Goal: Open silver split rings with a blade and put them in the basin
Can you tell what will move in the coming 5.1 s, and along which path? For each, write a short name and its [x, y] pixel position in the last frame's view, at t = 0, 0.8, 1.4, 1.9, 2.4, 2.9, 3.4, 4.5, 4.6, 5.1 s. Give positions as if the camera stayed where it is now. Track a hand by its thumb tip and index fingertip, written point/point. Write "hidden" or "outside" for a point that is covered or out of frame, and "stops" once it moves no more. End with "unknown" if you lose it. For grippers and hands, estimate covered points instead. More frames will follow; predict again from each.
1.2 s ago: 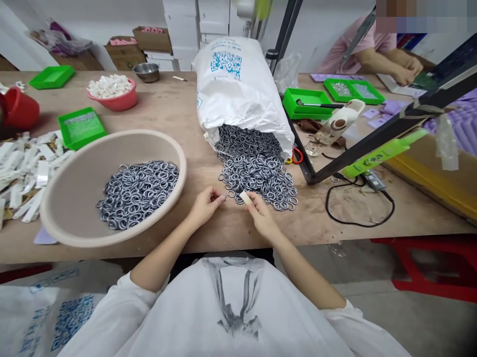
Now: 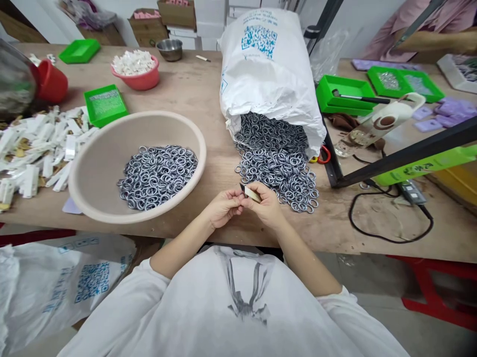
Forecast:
small blade with cream handle: [250, 193] [250, 201] [275, 165] [260, 185] [260, 181] [252, 197] [261, 173] [254, 193] [258, 187] [245, 200]
silver split ring: [242, 195] [241, 197] [231, 197] hidden hidden hidden hidden hidden hidden hidden
silver split ring: hidden hidden hidden [248, 186] [247, 190] [244, 195] [236, 199] hidden hidden hidden
left hand: [249, 199]/[245, 198] [244, 187]/[238, 200] [235, 193]/[237, 191] [251, 183]/[247, 191] [251, 184]/[244, 197] [247, 185]/[241, 196] [239, 194]/[241, 195] [247, 185]/[244, 199] [245, 183]/[242, 199] [242, 179]/[237, 196]
right hand: [241, 198]/[242, 195] [241, 203]/[248, 212] [268, 166]/[275, 165] [249, 183]/[255, 192] [255, 185]/[253, 189] [245, 199]/[252, 210] [258, 173]/[262, 172] [243, 194]/[247, 189] [247, 190]/[248, 191] [237, 201]/[245, 209]

